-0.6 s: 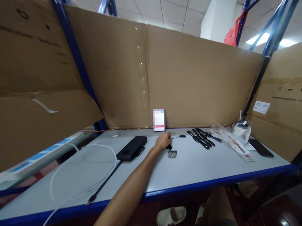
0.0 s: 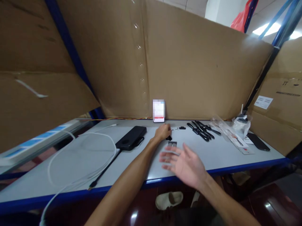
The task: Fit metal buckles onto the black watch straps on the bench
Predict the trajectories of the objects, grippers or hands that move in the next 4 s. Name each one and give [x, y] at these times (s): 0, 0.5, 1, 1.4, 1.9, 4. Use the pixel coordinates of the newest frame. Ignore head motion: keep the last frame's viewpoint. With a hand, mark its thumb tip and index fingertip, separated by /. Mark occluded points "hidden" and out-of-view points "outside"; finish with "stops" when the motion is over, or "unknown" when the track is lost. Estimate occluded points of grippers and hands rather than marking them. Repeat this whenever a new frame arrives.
left hand: [169, 131]/[169, 131] [169, 131]/[170, 131] [169, 131]/[169, 132] [168, 132]/[170, 128] [167, 132]/[169, 131] [180, 140]/[180, 136]
right hand: [178, 148]/[164, 157] [194, 127]/[178, 136] [199, 137]/[202, 137] [199, 138]/[201, 139] [195, 135]/[196, 136] [196, 136]/[195, 135]

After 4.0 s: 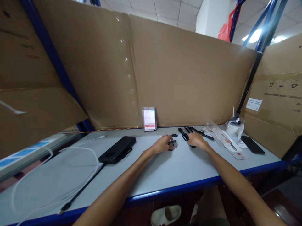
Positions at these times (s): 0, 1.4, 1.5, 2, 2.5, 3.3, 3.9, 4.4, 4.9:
black watch with strap: [185, 137] [176, 130] [175, 130] [175, 131] [178, 130] [178, 130] [171, 135] [170, 136] [170, 137]
small white watch module: [172, 143] [172, 133] [172, 132] [172, 133] [171, 131] [169, 135] hidden hidden hidden
left hand: [172, 147]/[173, 143] [176, 133]/[171, 135] [176, 132]/[172, 136] [175, 132]/[170, 137] [170, 131]/[168, 130] [175, 132]/[170, 134] [175, 130]/[173, 136] [175, 131]/[173, 138] [176, 132]/[172, 139]
right hand: [189, 142]/[188, 141] [175, 132]/[179, 139] [175, 132]/[179, 140] [176, 131]/[179, 140] [180, 128]/[180, 138] [180, 128]/[179, 139] [173, 135]/[176, 144] stops

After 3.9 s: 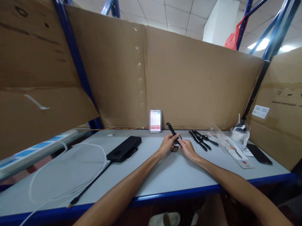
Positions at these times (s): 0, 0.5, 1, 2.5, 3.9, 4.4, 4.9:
black watch with strap: [176, 137] [175, 139] [175, 140] [175, 140] [175, 137] [186, 132] [186, 133]
small white watch module: hidden hidden hidden hidden [177, 135] [186, 132] [186, 133]
left hand: [180, 134]/[178, 139] [180, 135]/[177, 141] [180, 135]/[176, 141] [181, 135]/[176, 140] [175, 128]/[174, 136] [161, 137]/[165, 133] [165, 150]/[164, 150]
right hand: [178, 138]/[180, 147] [178, 138]/[179, 148] [176, 139]/[178, 147] [175, 140]/[176, 148] [177, 137]/[178, 146] [187, 133]/[187, 140] unknown

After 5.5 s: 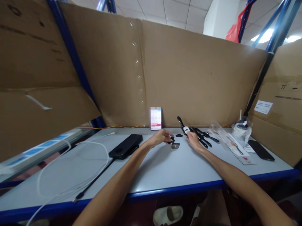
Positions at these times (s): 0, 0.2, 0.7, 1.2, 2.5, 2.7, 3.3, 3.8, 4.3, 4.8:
black watch with strap: [186, 130] [185, 130] [177, 134] [177, 135] [176, 136] [175, 136] [176, 136] [180, 131] [179, 132] [178, 133]
black watch back cover: [171, 140] [174, 136] [177, 133] [177, 134] [177, 136] [177, 136] [177, 136] [180, 132] stops
left hand: [172, 140]/[173, 138] [176, 137]/[173, 135] [178, 131]/[173, 133] [176, 131]/[171, 133] [179, 130]/[174, 137] [179, 131]/[175, 136] [179, 130]/[175, 137] [180, 131]/[178, 135] stops
right hand: [186, 130]/[186, 138] [185, 130]/[185, 138] [180, 135]/[179, 143] [178, 135]/[178, 144] [177, 136]/[178, 144] [177, 137]/[178, 143] [178, 133]/[178, 144] [184, 130]/[182, 140] [182, 131]/[181, 142] [181, 131]/[181, 143]

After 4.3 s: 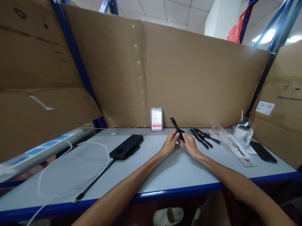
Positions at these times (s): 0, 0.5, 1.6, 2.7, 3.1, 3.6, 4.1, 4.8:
black watch with strap: [180, 133] [179, 133] [176, 138] [176, 138] [176, 137] [175, 138] [181, 131] [189, 129]
black watch back cover: [180, 134] [180, 134] [176, 138] [177, 138] [177, 138] [176, 138] [181, 131] [189, 129]
left hand: [183, 133]/[180, 136] [182, 132]/[179, 136] [178, 129]/[180, 135] [180, 131]/[178, 137] [180, 132]/[178, 137] [180, 132]/[177, 136] [170, 127]/[171, 130] [165, 139]/[166, 139]
right hand: [183, 132]/[182, 142] [182, 132]/[182, 144] [178, 135]/[179, 146] [178, 136]/[179, 146] [178, 136]/[179, 145] [178, 135]/[179, 145] [184, 129]/[184, 139] [191, 127]/[190, 135]

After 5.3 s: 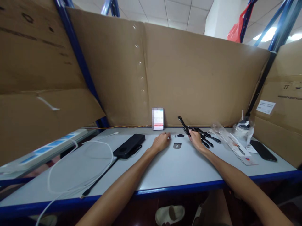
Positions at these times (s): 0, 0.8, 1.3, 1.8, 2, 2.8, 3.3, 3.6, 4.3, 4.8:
black watch with strap: [186, 129] [185, 130] [186, 131] [182, 134] [179, 135] stops
left hand: [168, 139]/[170, 138] [168, 139]/[168, 139] [169, 139]/[167, 141] [180, 136]/[180, 138] [179, 136]/[178, 138] [181, 136]/[180, 143] [179, 140]/[179, 139] [179, 137]/[179, 138] [178, 139]/[182, 136] [179, 136]/[181, 136]
right hand: [189, 128]/[189, 137] [189, 129]/[188, 138] [189, 130]/[188, 138] [184, 133]/[182, 141] [182, 135]/[180, 142] [182, 138]/[184, 140] [183, 137]/[184, 140] [182, 136]/[183, 141] [181, 137]/[181, 144] [180, 138]/[180, 145]

